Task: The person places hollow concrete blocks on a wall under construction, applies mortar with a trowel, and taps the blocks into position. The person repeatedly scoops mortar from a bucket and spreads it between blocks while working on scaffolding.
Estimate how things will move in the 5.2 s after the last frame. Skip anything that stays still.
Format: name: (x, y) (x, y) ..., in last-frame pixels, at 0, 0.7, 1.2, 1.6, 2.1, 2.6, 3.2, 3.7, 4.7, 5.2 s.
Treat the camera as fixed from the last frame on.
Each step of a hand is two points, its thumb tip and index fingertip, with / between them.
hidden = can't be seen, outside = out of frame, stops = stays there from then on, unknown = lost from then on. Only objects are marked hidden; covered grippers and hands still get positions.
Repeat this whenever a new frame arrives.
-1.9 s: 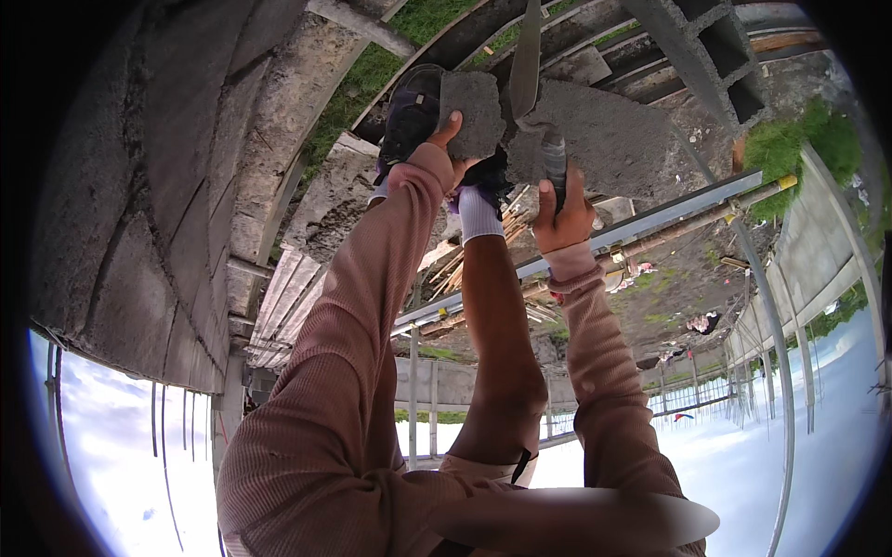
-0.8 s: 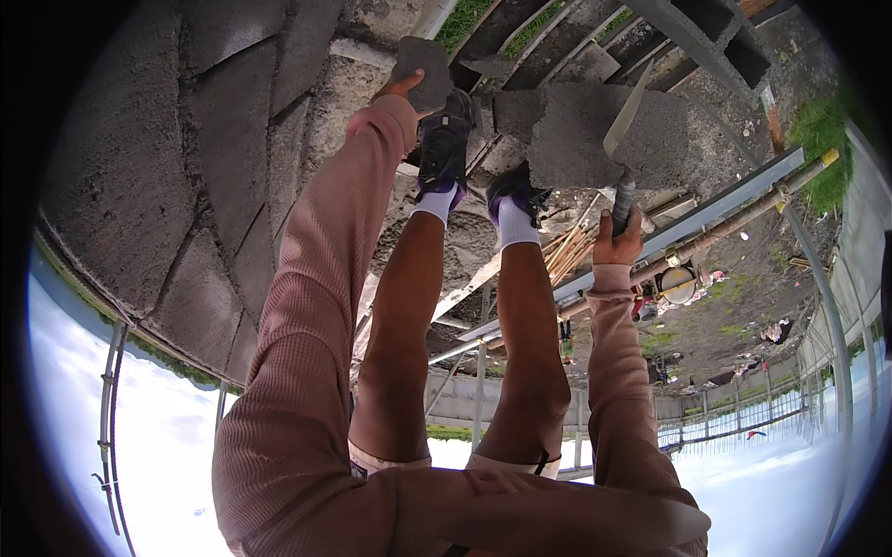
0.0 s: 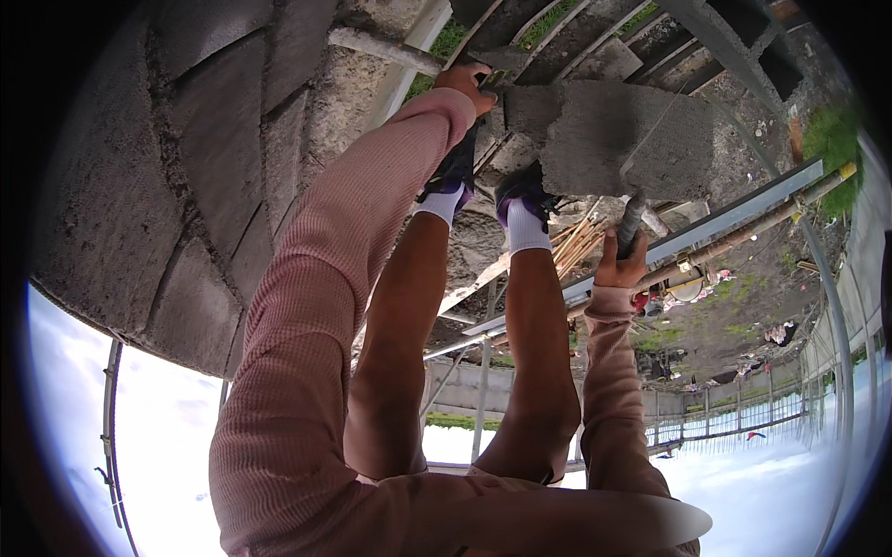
steel trowel with dark handle: (631, 167) (655, 185) (663, 185) (680, 201) (726, 162) (756, 103) (663, 129) (661, 144) (669, 150) (644, 126)
large chipped hollow concrete block: (620, 139) (620, 139) (620, 139) (629, 142) (632, 135) (645, 76) (678, 89) (650, 109) (653, 113) (670, 130)
small pointed concrete shard: (502, 58) (502, 58) (483, 43) hidden hidden hidden hidden hidden hidden hidden
left hand: (487, 83)/(479, 62) (457, 30)/outside (494, 56)/(455, 31) (535, 97)/(492, 97) (512, 90)/(478, 91) (504, 43)/(494, 51) (583, 75)/(539, 58) (505, 67)/(477, 45) (517, 53)/(496, 46) (516, 55)/(494, 47)
right hand: (612, 229)/(626, 227) (617, 242)/(625, 243) (620, 240)/(624, 242) (626, 229)/(627, 236) (657, 164)/(686, 172) (704, 89)/(723, 97) (652, 193)/(646, 195) (653, 203)/(653, 198) (641, 174)/(654, 175) (636, 178)/(643, 183)

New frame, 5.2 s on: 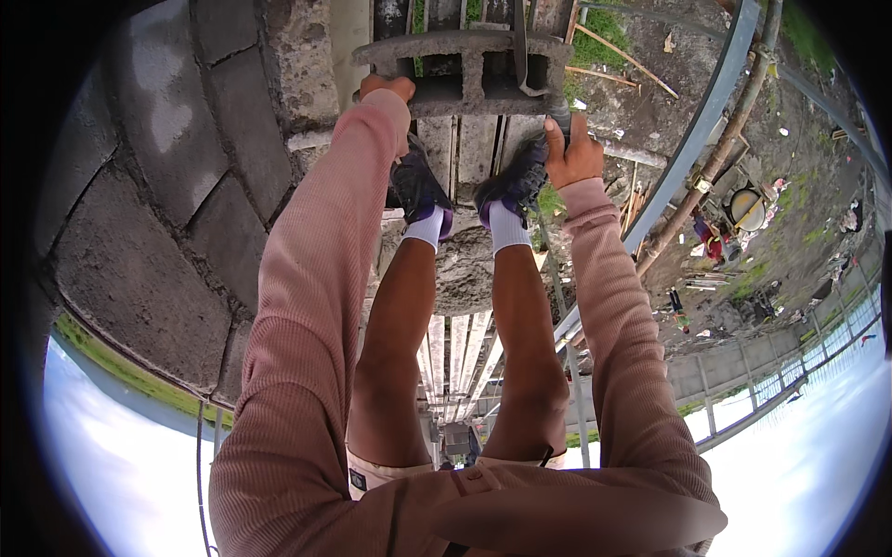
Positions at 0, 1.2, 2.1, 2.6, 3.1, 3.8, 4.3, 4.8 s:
steel trowel with dark handle: (527, 77) (554, 162) (628, 136) (628, 155) (558, 104) (590, 64) (510, 60) (476, 67)
large chipped hollow concrete block: (463, 75) (463, 76) (471, 73) (480, 98) (447, 81) (435, 50) (422, 49) (416, 84)
left hand: (408, 90)/(393, 94) (402, 88)/(386, 91) (445, 125)/(438, 94) (425, 112)/(418, 92) (419, 67)/(397, 27) (402, 76)/(416, 21) (377, 53)/(407, 18) (381, 76)/(417, 41)
right hand: (548, 124)/(567, 124) (537, 187)/(555, 171) (574, 166)/(574, 175) (572, 178)/(566, 182) (514, 102)/(496, 104) (538, 66)/(527, 65) (545, 112)/(560, 104) (523, 105)/(543, 93)

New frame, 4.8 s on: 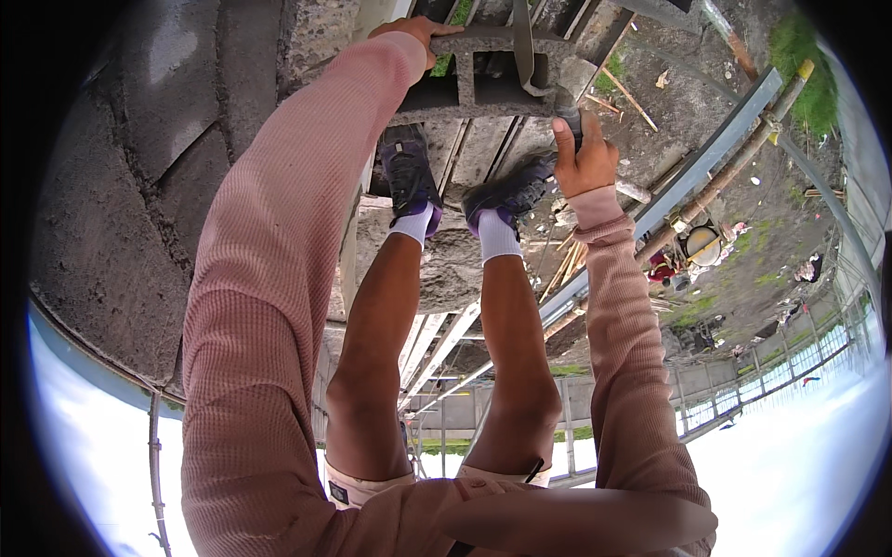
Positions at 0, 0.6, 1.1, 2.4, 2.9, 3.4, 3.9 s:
steel trowel with dark handle: (530, 77) (524, 74) (567, 83) (577, 110) (565, 116) (536, 66) (663, 67)
large chipped hollow concrete block: (467, 75) (458, 74) (461, 72) (543, 96) stops
short cut piece of hollow concrete block: hidden hidden hidden hidden (562, 59) (474, 13) (414, 287)
left hand: (409, 55)/(457, 28) (409, 52)/(460, 27) (416, 55)/(457, 28) (538, 55)/(566, 59) (553, 37)/(561, 32) outside (329, 353)/(346, 309)
right hand: (560, 126)/(578, 119) (549, 119)/(575, 115) (564, 141)/(579, 132) (572, 158)/(587, 160) (544, 162)/(557, 164) (529, 100)/(541, 81) (639, 236)/(573, 215)

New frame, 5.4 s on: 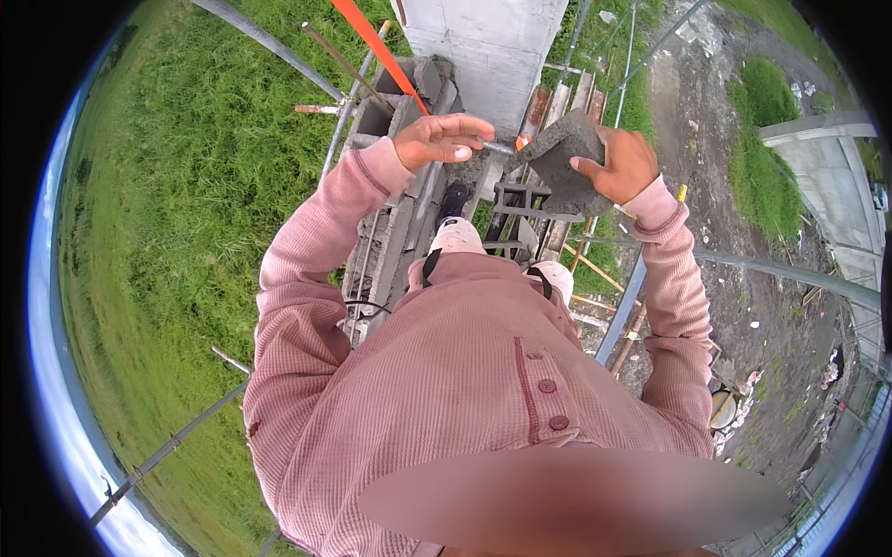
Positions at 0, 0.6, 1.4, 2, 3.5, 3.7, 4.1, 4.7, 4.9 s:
short cut piece of hollow concrete block: (560, 164) (325, 151) (341, 56) (376, 43) (424, 63) (427, 67) stops
left hand: (464, 158)/(486, 128) (300, 156)/(319, 128) (321, 64)/(321, 54) (366, 50)/(364, 30) (409, 62)/(415, 40) (410, 69)/(417, 45) stops
right hand: (577, 163)/(596, 153) (308, 132)/(344, 122) (459, 66)/(447, 73) (413, 55)/(406, 68) (447, 74)/(453, 88) (449, 76)/(454, 91) (448, 76)/(452, 88) stops

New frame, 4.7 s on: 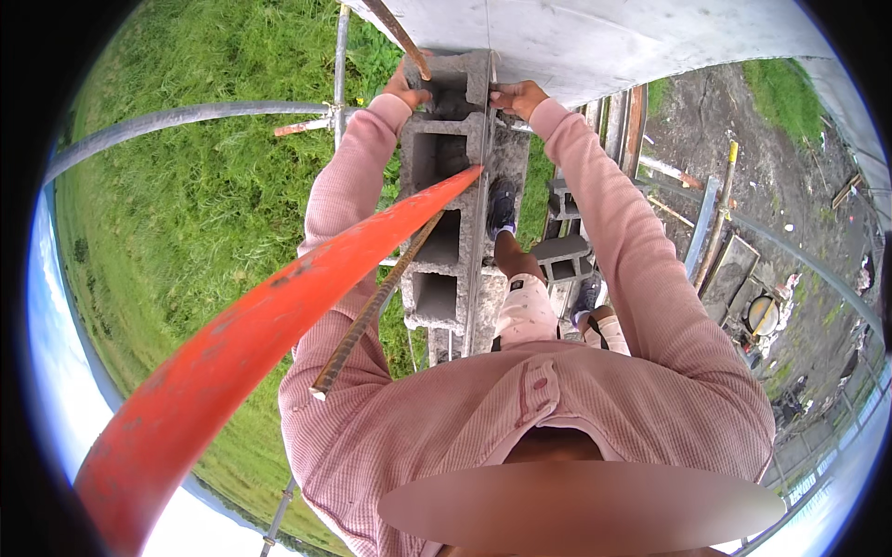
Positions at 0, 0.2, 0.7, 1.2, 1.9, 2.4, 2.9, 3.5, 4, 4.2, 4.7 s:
left hand: (432, 98)/(429, 57) (433, 97)/(429, 57) (431, 90)/(423, 55) (430, 88)/(427, 52) (433, 78)/(418, 50) (431, 67)/(414, 54) (398, 60)/(418, 86) (419, 101)/(419, 77) (422, 103)/(425, 79) (422, 88)/(422, 78) (368, 129)/(388, 130)
right hand: (490, 94)/(488, 91) (489, 93)/(487, 92) (490, 92)/(489, 96) (490, 92)/(490, 97) (518, 90)/(516, 88) (516, 90)/(511, 88) (490, 69)/(488, 81) (485, 67)/(480, 83) (475, 88)/(484, 84) (482, 77)/(484, 85) (613, 164)/(610, 166)

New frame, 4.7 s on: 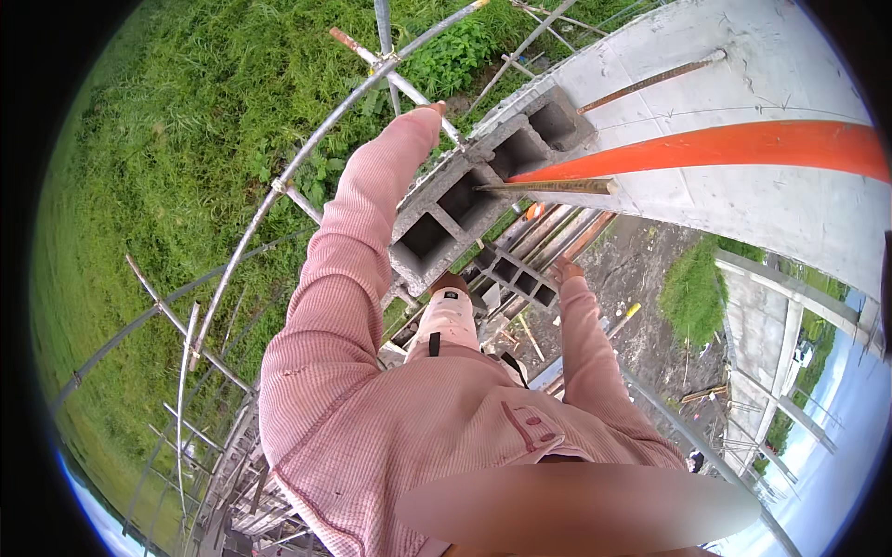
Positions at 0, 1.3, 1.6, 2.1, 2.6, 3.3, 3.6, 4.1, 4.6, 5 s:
steel trowel with dark handle: hidden (490, 304) (490, 304) (489, 307) (511, 337) (516, 208) (525, 253) (564, 391) (570, 385) (458, 372)
left hand: (443, 94)/(445, 108) (381, 134)/(378, 119) (383, 215)/(407, 222) (436, 304)/(435, 301) (420, 290)/(418, 291) (418, 284)/(417, 285) (440, 272)/(439, 278) (495, 258)/(486, 260) (516, 362)/(509, 355) (453, 370)/(449, 375)
right hand: (561, 257)/(556, 257) (556, 313)/(563, 315) (518, 353)/(516, 351) (466, 334)/(476, 327) (486, 363)/(495, 359) (508, 209)/(492, 208) (515, 248)/(503, 252) (531, 386)/(529, 389) (535, 398)/(533, 382) (556, 409)/(547, 397)

